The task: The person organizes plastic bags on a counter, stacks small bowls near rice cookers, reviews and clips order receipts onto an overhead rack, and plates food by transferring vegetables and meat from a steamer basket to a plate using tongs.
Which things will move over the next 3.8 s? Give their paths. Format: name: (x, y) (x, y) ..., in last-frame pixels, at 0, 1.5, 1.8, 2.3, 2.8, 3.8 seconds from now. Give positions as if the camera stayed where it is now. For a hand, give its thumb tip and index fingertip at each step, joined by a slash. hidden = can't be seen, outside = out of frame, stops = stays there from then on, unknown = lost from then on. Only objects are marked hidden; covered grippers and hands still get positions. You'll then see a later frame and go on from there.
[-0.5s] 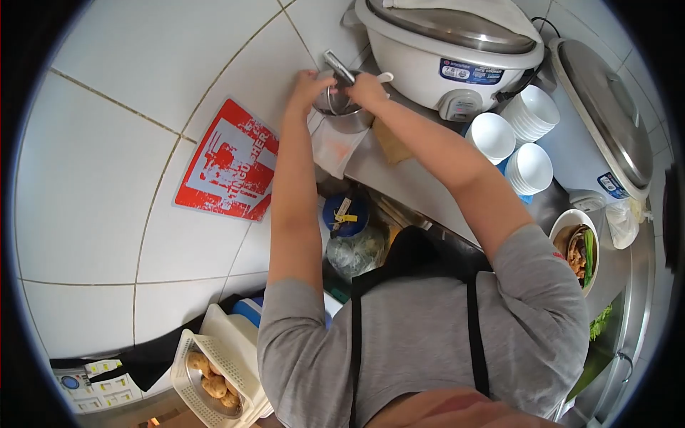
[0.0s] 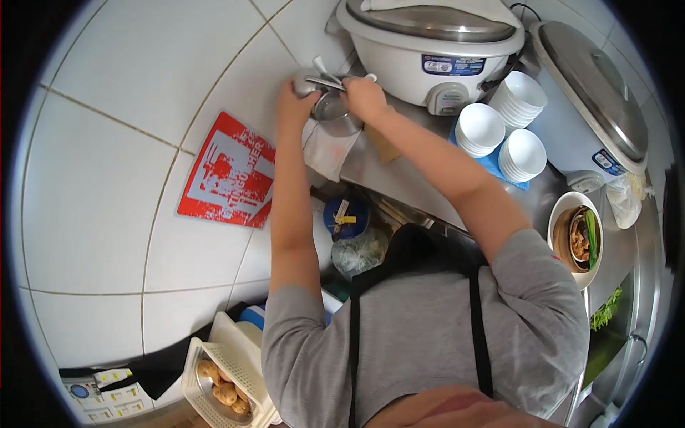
small steel bowl: (305, 83) (521, 218) (539, 227) (539, 227) (539, 227) (579, 243)
metal tongs: (327, 82) (625, 257) (641, 243) (610, 224) (637, 257) (631, 302)
bamboo steamer basket with food: (577, 239) (577, 239) (577, 239) (578, 240) (616, 248) (607, 282)
left hand: (317, 90)/(294, 79) (515, 212)/(512, 212) (545, 226)/(540, 210) (589, 310)/(592, 297) (519, 228)/(502, 217) (576, 235)/(568, 233)
right hand: (345, 91)/(347, 89) (629, 270)/(628, 264) (634, 253)/(636, 251) (600, 240)/(601, 241) (633, 257)/(630, 259) (626, 300)/(621, 308)

